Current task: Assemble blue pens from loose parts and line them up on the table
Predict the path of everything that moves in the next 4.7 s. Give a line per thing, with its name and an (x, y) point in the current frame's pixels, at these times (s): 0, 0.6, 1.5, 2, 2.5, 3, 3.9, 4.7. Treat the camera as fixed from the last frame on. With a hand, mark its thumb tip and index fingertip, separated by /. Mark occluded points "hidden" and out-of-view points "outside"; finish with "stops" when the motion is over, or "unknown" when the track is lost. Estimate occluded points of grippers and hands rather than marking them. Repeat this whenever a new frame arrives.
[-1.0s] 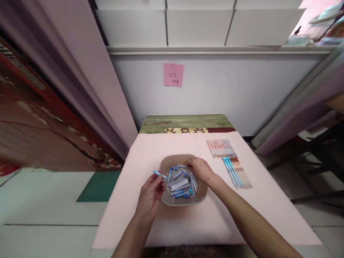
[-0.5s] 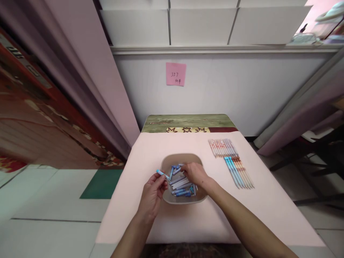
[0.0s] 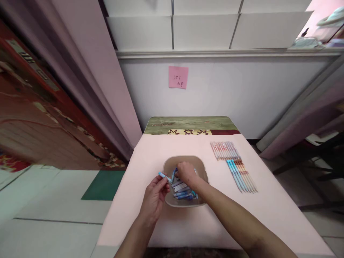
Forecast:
bright blue upper pen barrel: (164, 176) (171, 176) (181, 188) (155, 182) (157, 184) (163, 187) (184, 188) (188, 199)
small white pen plunger: hidden (183, 173) (188, 194) (196, 179) hidden hidden hidden hidden
left hand: (169, 179)/(166, 175) (172, 177)/(172, 177) (187, 191)/(185, 189) (155, 183)/(155, 181) (158, 186)/(159, 182) (167, 190)/(166, 186) (179, 190)/(177, 184) (182, 199)/(180, 197)
right hand: (177, 173)/(179, 168) (186, 176)/(184, 180) (191, 197)/(192, 204) (198, 181)/(202, 187) (188, 181)/(184, 180) (180, 182)/(181, 186) (194, 182)/(195, 179) (197, 200)/(198, 199)

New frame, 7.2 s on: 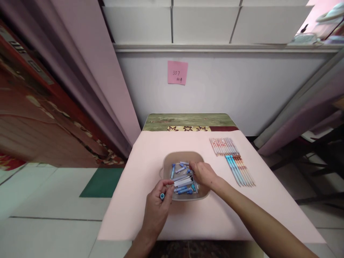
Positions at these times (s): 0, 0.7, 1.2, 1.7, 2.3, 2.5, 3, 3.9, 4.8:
bright blue upper pen barrel: (162, 196) (177, 189) (162, 183) (161, 185) (164, 185) (167, 188) (168, 187) (174, 191) (178, 200)
pale blue lower pen barrel: hidden (191, 177) (174, 170) (173, 172) (177, 175) (179, 178) (180, 177) (186, 182) (210, 184)
white ink refill: hidden hidden hidden hidden (196, 168) (195, 170) (184, 169) (186, 170) (206, 176)
left hand: (174, 188)/(173, 184) (189, 184)/(188, 178) (175, 178)/(174, 176) (172, 179)/(172, 177) (174, 180)/(175, 176) (176, 183)/(177, 179) (181, 183)/(181, 181) (190, 188)/(190, 190) (178, 189)/(181, 190)
right hand: (196, 173)/(192, 168) (196, 170)/(197, 170) (199, 173)/(198, 173) (194, 171)/(194, 172) (199, 169)/(195, 170) (197, 171)/(194, 172) (193, 165)/(191, 157) (187, 179)/(186, 176) (211, 185)/(210, 189)

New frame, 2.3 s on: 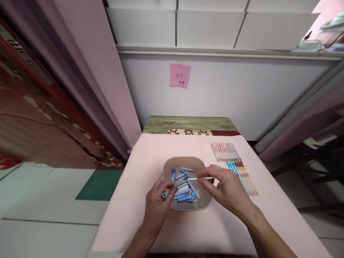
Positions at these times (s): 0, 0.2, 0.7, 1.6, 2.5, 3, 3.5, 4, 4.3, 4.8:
bright blue upper pen barrel: (165, 194) (169, 198) (170, 197) (176, 202) (180, 212) (180, 206) (177, 216) (173, 217) (178, 216) (184, 203)
pale blue lower pen barrel: (179, 183) (181, 187) (183, 187) (191, 195) (217, 200) (208, 192) (202, 185) (197, 181) (207, 186) (217, 200)
white ink refill: (200, 178) (199, 181) (187, 178) (189, 179) (210, 187) (198, 180) (189, 175) (182, 171) (193, 168) (208, 182)
left hand: (176, 189)/(177, 185) (178, 193)/(179, 188) (184, 194)/(183, 191) (193, 200)/(193, 201) (181, 201)/(184, 201) (180, 209)/(181, 197) (179, 220)/(176, 215) (176, 219)/(174, 215) (179, 216)/(177, 213) (185, 206)/(182, 200)
right hand: (203, 180)/(199, 181) (201, 182)/(198, 182) (197, 175)/(194, 166) (191, 190)/(189, 187) (215, 197)/(214, 201) (204, 183)/(202, 182) (197, 179)/(196, 180) (200, 184)/(199, 182) (202, 190)/(198, 190) (199, 205)/(198, 202)

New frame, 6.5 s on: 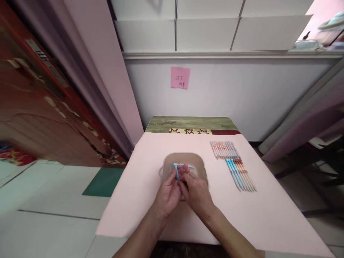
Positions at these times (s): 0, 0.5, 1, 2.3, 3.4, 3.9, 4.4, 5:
bright blue upper pen barrel: (176, 172) (180, 180) (177, 179) (180, 181) (190, 177) (185, 177) (162, 175) (167, 176)
pale blue lower pen barrel: (191, 176) (190, 182) (190, 182) (190, 182) (190, 182) (190, 182) (190, 182) (192, 183)
white ink refill: (188, 168) (185, 173) (185, 173) (185, 173) (185, 173) (185, 173) (185, 173) (180, 174)
left hand: (177, 169)/(180, 166) (183, 180)/(181, 178) (180, 179)/(180, 175) (179, 174)/(182, 180) (185, 182)/(186, 180) (178, 177)/(182, 176) (159, 176)/(162, 173) (163, 176)/(166, 176)
right hand: (182, 182)/(178, 181) (197, 176)/(195, 175) (192, 178)/(190, 178) (187, 183)/(186, 180) (194, 177)/(193, 174) (186, 179)/(185, 177) (194, 174)/(194, 176) (190, 184)/(189, 183)

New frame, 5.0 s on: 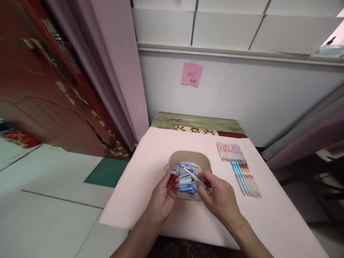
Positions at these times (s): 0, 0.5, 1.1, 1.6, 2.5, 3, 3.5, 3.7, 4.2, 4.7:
bright blue upper pen barrel: (175, 173) (180, 176) (186, 180) (189, 181) (190, 182) (190, 182) (193, 186) (191, 188) (189, 183) (189, 179)
pale blue lower pen barrel: (200, 182) (206, 188) (213, 194) (214, 195) (213, 198) (211, 198) (213, 203) (211, 204) (211, 200) (207, 192)
white ink refill: (189, 172) (193, 182) hidden hidden hidden hidden hidden hidden hidden hidden
left hand: (171, 172)/(174, 172) (183, 175)/(183, 177) (194, 182)/(193, 181) (197, 184)/(195, 180) (199, 186)/(196, 180) (199, 186)/(194, 179) (188, 178)/(187, 179) (186, 180)/(185, 182) (197, 186)/(193, 183) (199, 183)/(196, 182)
right hand: (199, 183)/(198, 181) (203, 189)/(201, 185) (211, 195)/(209, 192) (211, 195)/(210, 190) (211, 200)/(211, 194) (208, 200)/(209, 200) (211, 205)/(209, 206) (210, 206)/(208, 208) (210, 203)/(208, 199) (207, 197)/(204, 194)

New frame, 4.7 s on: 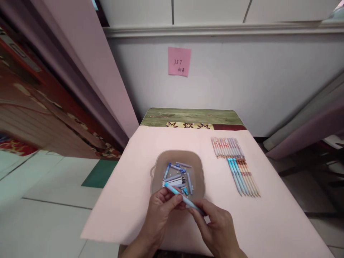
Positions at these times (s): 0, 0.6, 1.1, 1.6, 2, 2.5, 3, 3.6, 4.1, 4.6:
bright blue upper pen barrel: (173, 190) (198, 166) (201, 168) (209, 178) (203, 184) (271, 178) (261, 175) (194, 194) (181, 208) (180, 210)
pale blue lower pen barrel: (193, 205) (207, 180) (211, 184) (220, 197) (217, 204) (259, 193) (256, 192) (221, 212) (209, 231) (197, 232)
small blue pen topper: hidden (186, 188) (186, 188) (201, 191) (218, 194) (247, 231) (217, 212) (179, 189) (170, 206) (173, 201)
left hand: (182, 195)/(181, 192) (152, 167)/(151, 166) (175, 176)/(179, 178) unknown
right hand: (193, 210)/(190, 206) (207, 184)/(206, 184) (213, 187)/(210, 187) (224, 200)/(219, 201) (217, 205)/(212, 204) (270, 193)/(262, 191) (258, 192)/(254, 189) (223, 219)/(219, 209) (207, 230)/(204, 221) (197, 230)/(194, 229)

